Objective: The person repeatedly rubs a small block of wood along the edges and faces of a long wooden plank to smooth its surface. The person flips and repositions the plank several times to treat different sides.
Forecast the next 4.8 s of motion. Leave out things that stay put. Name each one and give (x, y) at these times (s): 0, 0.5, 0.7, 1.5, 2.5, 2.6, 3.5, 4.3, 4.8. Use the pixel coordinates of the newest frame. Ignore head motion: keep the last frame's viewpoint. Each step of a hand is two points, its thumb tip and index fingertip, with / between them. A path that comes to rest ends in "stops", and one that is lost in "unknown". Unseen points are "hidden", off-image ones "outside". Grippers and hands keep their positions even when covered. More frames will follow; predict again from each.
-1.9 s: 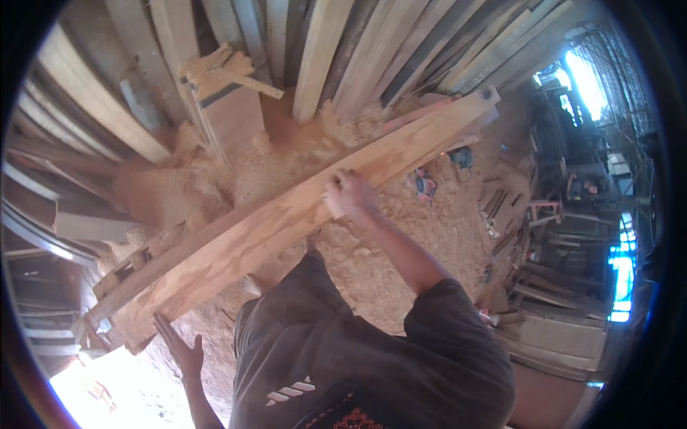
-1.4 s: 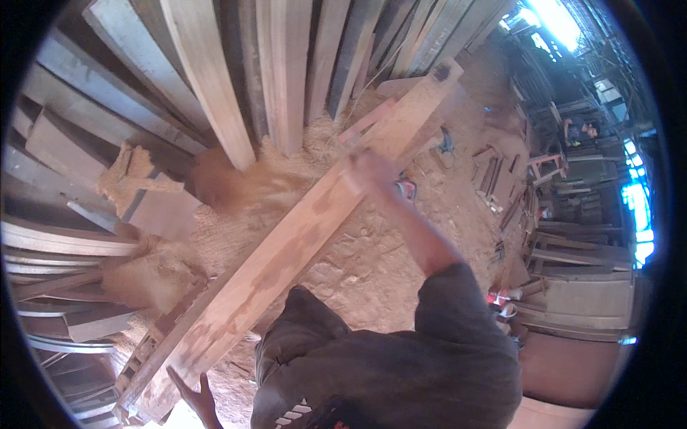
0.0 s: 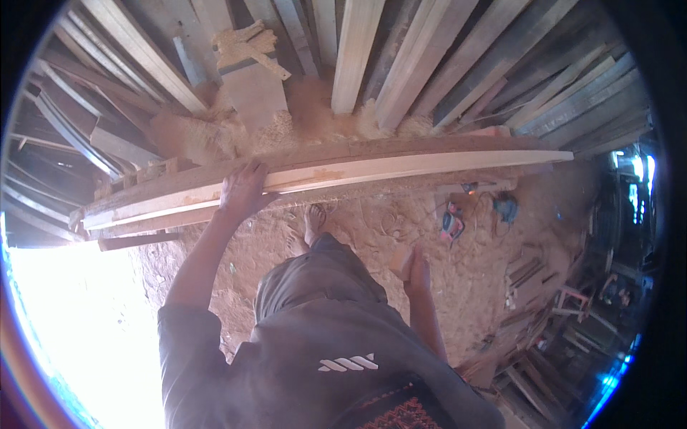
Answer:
long light wooden plank: (306, 178) (306, 177) (319, 183) (289, 192) (280, 184) (271, 184) (254, 186) (248, 188) (247, 189)
small wooden block: (404, 261) (425, 173) (404, 153) (391, 154) (328, 262) (329, 271) (301, 282) (285, 275) (258, 260)
left hand: (276, 198)/(264, 174) (294, 200)/(276, 195) (317, 189)/(307, 199) (234, 201)/(237, 208) (301, 267)/(309, 255) (302, 278)/(311, 267) (277, 288)/(285, 280) (267, 275)/(275, 272) (240, 256)/(249, 257)
right hand: (421, 242)/(405, 246) (437, 162)/(433, 155) (407, 147)/(403, 134) (389, 147)/(383, 139) (292, 202)/(279, 176) (267, 193)/(260, 168) (249, 196)/(252, 179) (242, 200)/(247, 184) (238, 201)/(245, 185)

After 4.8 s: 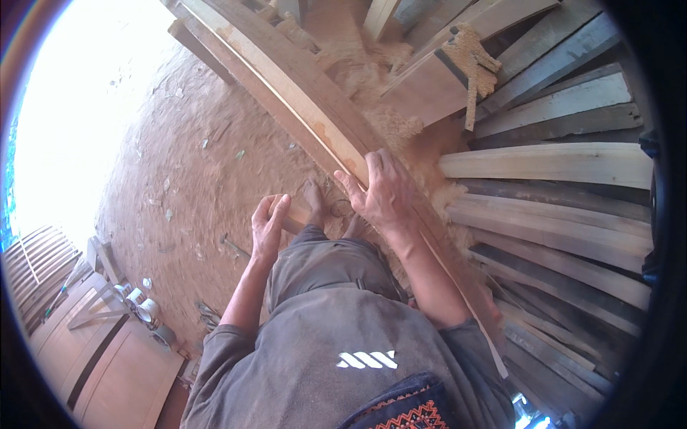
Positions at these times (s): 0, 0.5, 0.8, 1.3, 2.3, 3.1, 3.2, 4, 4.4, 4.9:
long light wooden plank: (362, 172) (361, 167) (367, 161) (367, 155) (350, 161) (330, 121) (328, 118) (294, 89) (300, 97) (352, 141)
small wooden block: (293, 216) (280, 207) (280, 207) (276, 215) (329, 200) (154, 45) (154, 39) outside outside outside
left hand: (285, 199)/(287, 201) (278, 187)/(280, 191) (277, 188)/(282, 192) (270, 197)/(276, 200) (320, 194)/(321, 179) (149, 51)/(151, 58) (148, 42)/(148, 50) outside (213, 1)/outside (369, 178)/(385, 154)
right hand: (347, 172)/(368, 170) (346, 169)/(369, 167) (353, 168)/(376, 160) (360, 166)/(382, 158) (328, 206)/(335, 178) (344, 129)/(356, 126) (343, 128)/(353, 125) (324, 104)/(348, 96) (322, 113)/(347, 100) (376, 191)/(403, 177)

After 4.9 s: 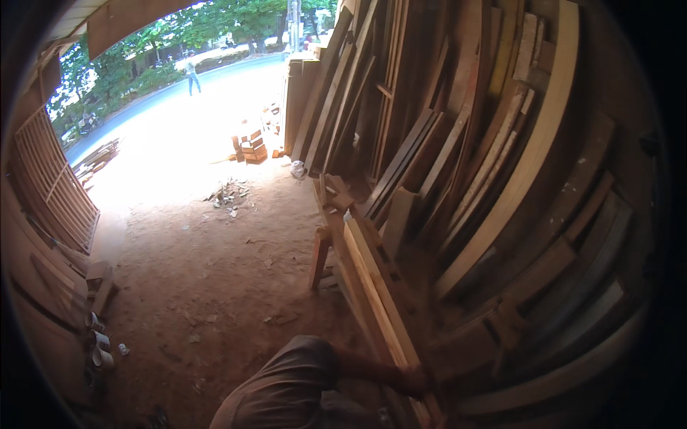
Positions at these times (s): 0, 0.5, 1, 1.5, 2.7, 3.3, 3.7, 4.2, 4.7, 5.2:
long light wooden plank: (413, 375) (418, 387) (421, 390) (422, 387) (422, 391) (422, 390) (424, 392) (419, 388) (420, 387) (418, 395)
left hand: (413, 402)/(428, 388) (416, 403)/(434, 383) (417, 404)/(439, 380) (420, 401)/(438, 384) (423, 403)/(439, 385) (416, 391)/(430, 374) (417, 388)/(432, 370) (414, 390)/(426, 378) (410, 388)/(419, 374) (404, 388)/(420, 372)

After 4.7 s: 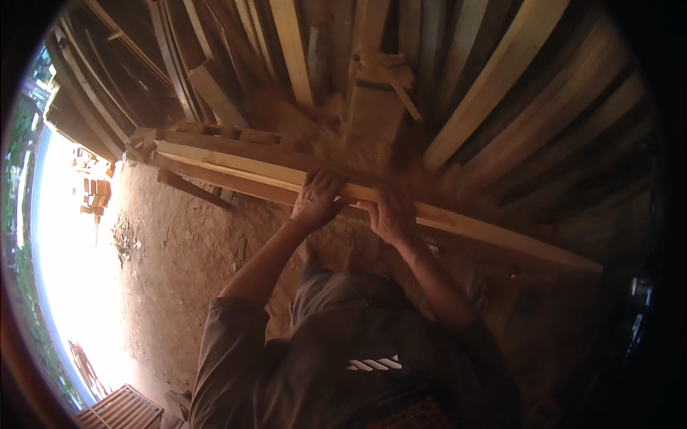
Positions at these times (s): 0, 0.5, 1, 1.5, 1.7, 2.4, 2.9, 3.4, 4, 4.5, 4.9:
long light wooden plank: (354, 193) (362, 201) (362, 203) (363, 203) (360, 201) (347, 201) (305, 194) (287, 189) (289, 189) (283, 185) (268, 174)
left hand: (350, 202)/(343, 182) (346, 207)/(339, 181) (352, 211)/(342, 185) (350, 212)/(345, 184) (340, 207)/(334, 178) (337, 211)/(335, 184) (319, 208)/(314, 175) (243, 182)/(233, 160) (249, 184)/(235, 160) (234, 183)/(209, 156) (246, 265)/(230, 259)
right hand: (362, 204)/(374, 184) (379, 213)/(393, 198) (379, 214)/(394, 197) (377, 217)/(394, 201) (369, 212)/(387, 194) (352, 210)/(369, 195) (360, 210)/(378, 195) (367, 215)/(383, 196) (375, 217)/(389, 199) (352, 213)/(373, 192) (246, 180)/(255, 158)

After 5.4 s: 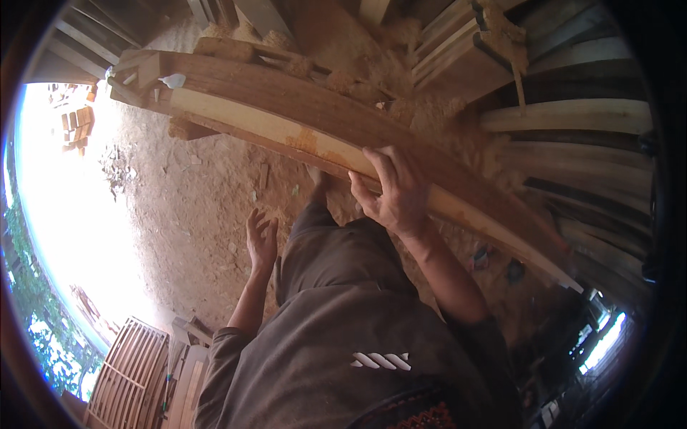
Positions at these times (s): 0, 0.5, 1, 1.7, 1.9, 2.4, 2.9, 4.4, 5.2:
long light wooden plank: (370, 168) (371, 169) (369, 167) (354, 159) (355, 159) (348, 155) (348, 152) (433, 191) (443, 199)
left hand: (275, 221)/(256, 209) (278, 220)/(260, 208) (274, 199)/(259, 183) (333, 169)/(329, 133) (337, 167)/(330, 131) (336, 161)/(330, 128) (332, 158)/(333, 125) (310, 142)/(309, 114) (313, 148)/(310, 120)
right hand: (355, 174)/(368, 150) (355, 174)/(368, 152) (350, 177)/(368, 151) (353, 169)/(369, 150) (352, 168)/(370, 149) (351, 168)/(369, 147) (355, 167)/(370, 143) (418, 195)/(447, 173) (462, 221)/(481, 208)

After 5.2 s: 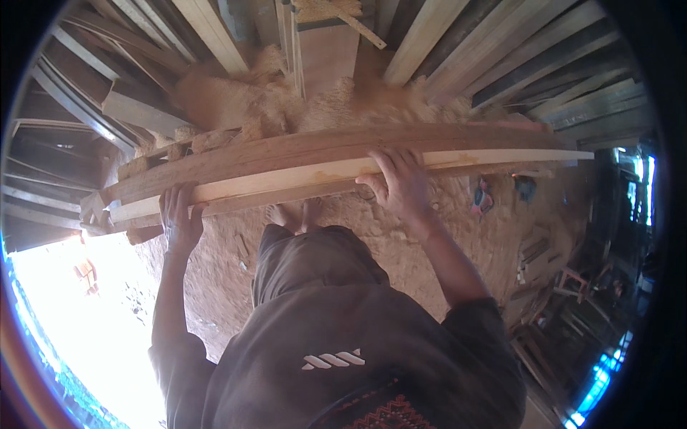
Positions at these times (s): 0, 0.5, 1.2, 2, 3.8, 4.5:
long light wooden plank: (327, 173) (308, 178) (298, 178) (296, 178) (297, 158) (341, 166)
left hand: (205, 202)/(193, 184) (207, 201)/(194, 183) (211, 202)/(195, 182) (212, 200)/(196, 181) (214, 177)/(197, 147) (329, 180)/(323, 149)
right hand: (363, 179)/(376, 154) (334, 186)/(347, 157) (331, 187)/(345, 159) (333, 183)/(346, 157) (345, 146)/(341, 120) (350, 175)/(341, 147)

